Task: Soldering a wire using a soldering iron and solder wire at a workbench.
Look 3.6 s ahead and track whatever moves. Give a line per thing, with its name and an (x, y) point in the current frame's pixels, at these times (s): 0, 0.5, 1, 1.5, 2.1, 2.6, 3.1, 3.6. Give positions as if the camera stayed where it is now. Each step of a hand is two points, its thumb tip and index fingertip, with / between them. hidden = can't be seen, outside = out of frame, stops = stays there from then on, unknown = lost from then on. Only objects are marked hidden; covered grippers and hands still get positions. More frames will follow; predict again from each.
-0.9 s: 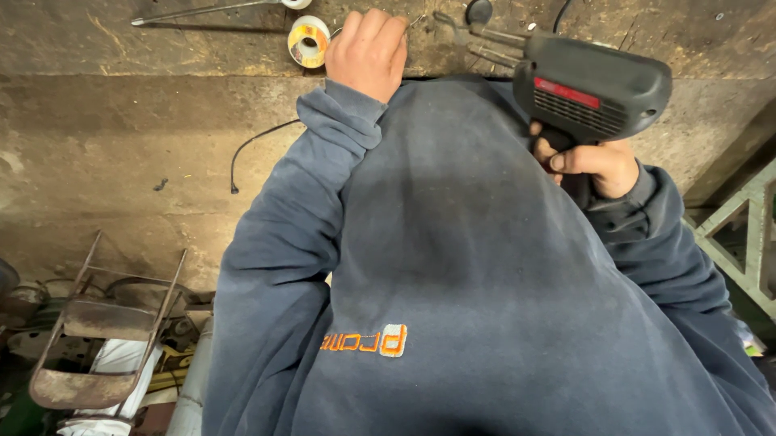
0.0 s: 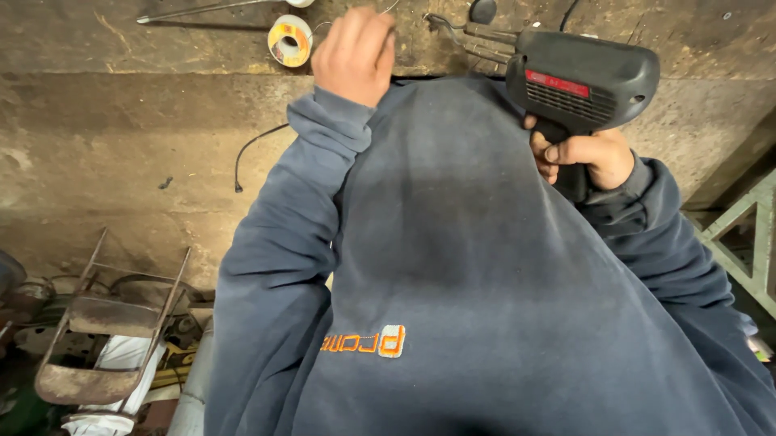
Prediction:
thin silver solder wire: (389, 8) (342, 22) (342, 24) (340, 20) (346, 18) (333, 17) (343, 14) (331, 17)
left hand: (391, 33)/(390, 20) (415, 33)/(409, 26) (415, 34)/(409, 26) (407, 29)/(413, 10) (418, 32)/(426, 4) (404, 25)/(411, 7) (413, 24)/(413, 8) (397, 35)/(393, 28)

